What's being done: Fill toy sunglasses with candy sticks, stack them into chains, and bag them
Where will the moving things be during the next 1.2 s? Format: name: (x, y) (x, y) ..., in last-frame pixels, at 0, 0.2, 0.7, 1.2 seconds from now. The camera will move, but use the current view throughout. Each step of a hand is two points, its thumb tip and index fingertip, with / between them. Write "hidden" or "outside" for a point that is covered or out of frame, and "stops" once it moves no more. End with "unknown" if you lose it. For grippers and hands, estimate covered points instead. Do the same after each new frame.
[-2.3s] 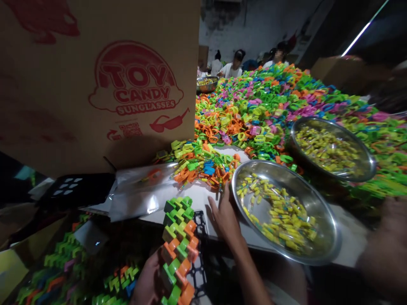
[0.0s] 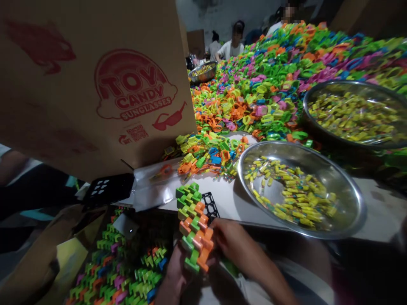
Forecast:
green plastic toy: hidden hidden (229, 188) (234, 207)
right hand: (216, 229)/(209, 232) (219, 192)/(215, 185) (225, 201)/(227, 201) (221, 214)/(223, 215)

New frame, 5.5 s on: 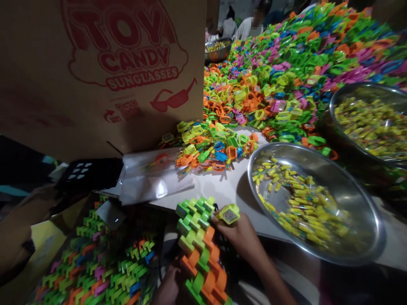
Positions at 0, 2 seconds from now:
right hand: (212, 220)/(216, 222) (221, 191)/(224, 195)

